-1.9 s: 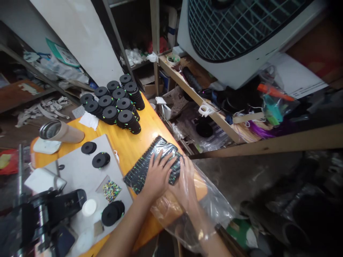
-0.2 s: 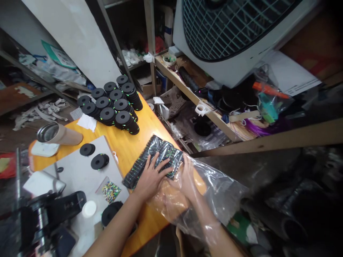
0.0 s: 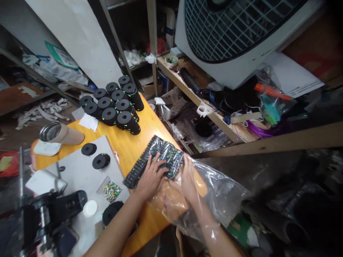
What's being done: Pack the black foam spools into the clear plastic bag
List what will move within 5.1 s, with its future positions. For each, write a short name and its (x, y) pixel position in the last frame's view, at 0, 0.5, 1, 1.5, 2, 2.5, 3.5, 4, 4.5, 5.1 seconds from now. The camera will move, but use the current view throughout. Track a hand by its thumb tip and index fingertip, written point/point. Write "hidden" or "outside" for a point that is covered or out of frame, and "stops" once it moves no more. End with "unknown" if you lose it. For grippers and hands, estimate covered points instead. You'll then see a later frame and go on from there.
clear plastic bag of spools: (177, 186) (175, 185) (170, 185) (164, 186) (165, 190) stops
tall stack of black foam spools: (129, 124) (129, 124) (129, 124) (129, 124) (129, 125) (131, 124) (155, 123) (154, 124) (153, 124) (137, 131)
left hand: (165, 175)/(167, 171) (162, 180)/(169, 179) (161, 182)/(168, 179) (162, 184)/(167, 181) (166, 191)/(169, 190) stops
right hand: (169, 176)/(185, 155) (170, 178)/(183, 156) (239, 227)/(250, 206) (141, 146)/(147, 144) (128, 136)/(137, 119) (127, 135)/(134, 121) (150, 133)/(158, 125) unknown

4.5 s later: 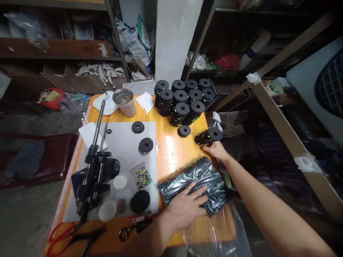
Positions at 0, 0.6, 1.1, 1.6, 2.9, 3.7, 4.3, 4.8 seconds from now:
tall stack of black foam spools: (209, 136) (204, 138) (199, 139) (199, 140) (209, 136) (212, 139) (212, 140) (209, 146)
right hand: (201, 145)/(202, 139) (213, 136)/(203, 132) (205, 137)/(200, 135) (201, 141)/(197, 137) (200, 146)/(208, 137) (201, 148)/(205, 139) (225, 136)/(217, 132) (205, 151)/(205, 137)

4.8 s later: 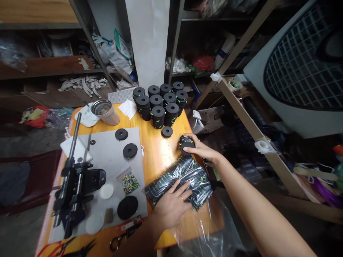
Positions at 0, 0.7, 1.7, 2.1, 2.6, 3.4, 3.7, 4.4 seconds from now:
clear plastic bag of spools: (188, 201) (191, 208) (197, 210) (193, 207) (189, 210) (190, 210) (192, 214) (195, 210)
tall stack of black foam spools: (186, 143) (264, 256) outside (198, 239) (190, 231) (187, 231) (185, 232) (183, 219)
left hand: (187, 210)/(189, 207) (184, 208)/(189, 206) (184, 207)/(190, 208) (185, 210)/(192, 209) (171, 242)/(170, 231) outside outside (173, 182)/(176, 170)
right hand: (184, 149)/(184, 136) outside/(251, 224) outside/(214, 243) (179, 247)/(194, 225) (174, 234)/(190, 219) (175, 234)/(194, 219) (172, 230)/(190, 216) (167, 221)/(189, 208)

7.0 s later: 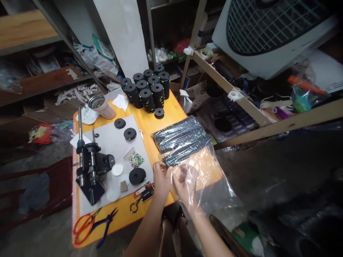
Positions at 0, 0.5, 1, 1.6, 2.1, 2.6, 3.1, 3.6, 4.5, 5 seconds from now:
clear plastic bag of spools: (191, 161) (190, 161) (191, 160) (182, 167) (185, 175) (181, 165) (174, 156) stops
black foam spool: (159, 113) (159, 113) (159, 113) (159, 113) (159, 113) (159, 113) (158, 115) (150, 120) stops
left hand: (169, 167)/(165, 166) (175, 185)/(180, 193) unknown

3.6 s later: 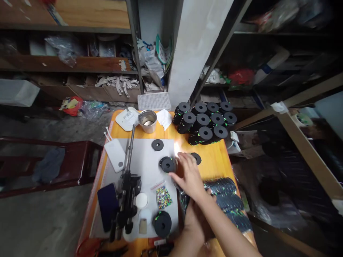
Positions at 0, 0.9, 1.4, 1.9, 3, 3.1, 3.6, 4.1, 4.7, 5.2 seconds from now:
tall stack of black foam spools: (217, 134) (217, 134) (217, 134) (217, 134) (217, 134) (217, 134) (214, 135) (228, 152) (228, 155) (227, 151)
short stack of black foam spools: (167, 165) (167, 163) (162, 163) (194, 158) (186, 157) stops
right hand: (172, 171)/(179, 154) (166, 167)/(168, 155) (161, 166)/(161, 154) (194, 161)/(196, 149) (193, 162)/(202, 149) (207, 154)/(214, 148) (202, 143)/(209, 137) (216, 160)/(215, 154) (213, 163)/(213, 156) (214, 161)/(213, 156)

